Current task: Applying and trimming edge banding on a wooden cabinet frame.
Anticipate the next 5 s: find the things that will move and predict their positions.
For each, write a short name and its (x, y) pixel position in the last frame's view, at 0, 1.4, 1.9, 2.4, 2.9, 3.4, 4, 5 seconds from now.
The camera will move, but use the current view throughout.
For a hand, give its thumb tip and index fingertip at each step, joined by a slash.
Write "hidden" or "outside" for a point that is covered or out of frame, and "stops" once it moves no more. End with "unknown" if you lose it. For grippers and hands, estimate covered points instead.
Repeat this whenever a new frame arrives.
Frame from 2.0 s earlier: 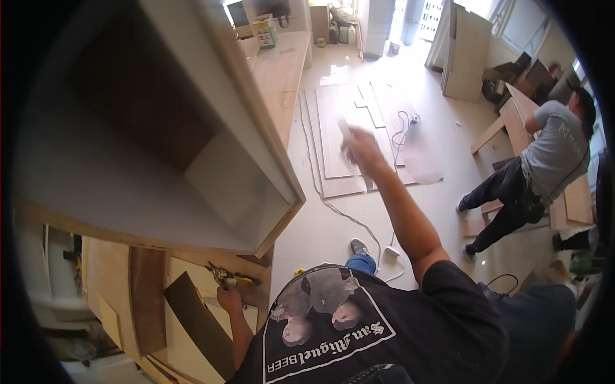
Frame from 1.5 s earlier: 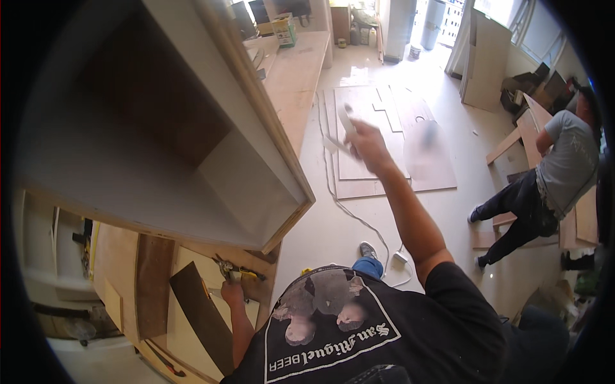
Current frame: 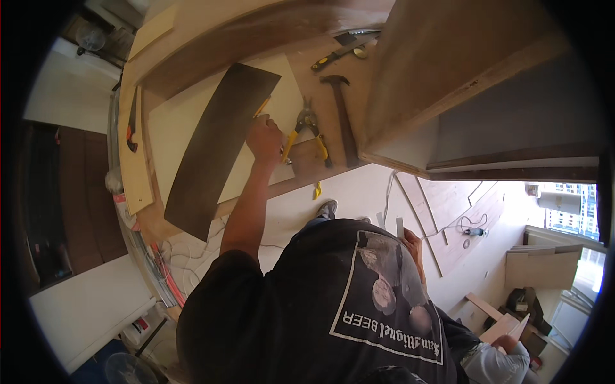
white edge banding strip: (400, 228) (399, 226) (407, 219) (375, 195) (370, 219) (387, 201) (367, 229) (576, 140)
small metal edge trimmer: (286, 158) (298, 155) (286, 180) (412, 213) (375, 289) (326, 371) outside (409, 286)
left hand: (272, 122)/(272, 118) (276, 150)/(285, 142) (260, 189)/(261, 183) (383, 223)/(390, 225) (374, 221)/(370, 203) (300, 229)/(300, 226) (353, 226)/(347, 212) (337, 224)/(334, 232)
right hand: (397, 239)/(397, 228) (399, 234)/(396, 230) (404, 233)/(400, 228) (392, 227)/(385, 227) (390, 232)/(385, 235) (408, 224)/(404, 227) (389, 235)/(385, 236) (569, 155)/(564, 157)

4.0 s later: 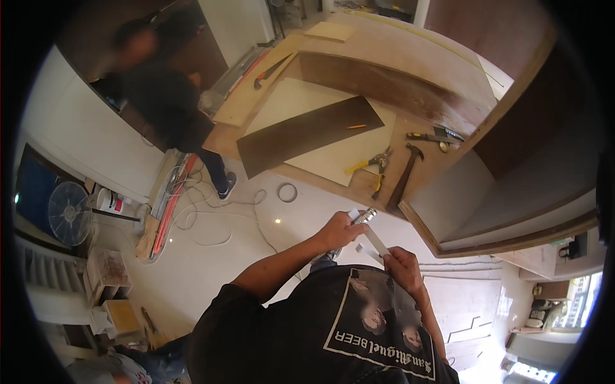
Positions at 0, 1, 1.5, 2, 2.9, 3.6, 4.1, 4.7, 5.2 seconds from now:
white edge banding strip: (375, 240) (575, 271) (405, 275) (364, 208) (374, 198) (410, 270) (410, 269) (409, 269) (409, 259)
small metal edge trimmer: (365, 216) (354, 222) (375, 244) (380, 237) (395, 218) (393, 220) (405, 250) (412, 263) (417, 267)
left hand: (368, 228)/(369, 220) (354, 229)/(347, 234) (376, 253)/(372, 255) (378, 239)/(380, 248) (392, 228)/(399, 225) (395, 229)/(384, 232) (398, 258)/(403, 247) (395, 236)/(390, 230) (382, 227)/(383, 220)
right hand: (386, 256)/(382, 257) (564, 284)/(559, 286) (415, 292)/(412, 295) (384, 250)/(380, 251) (391, 231)/(392, 242) (429, 322)/(426, 329) (422, 341)/(424, 346) (409, 282)/(406, 284) (408, 280)/(403, 284)

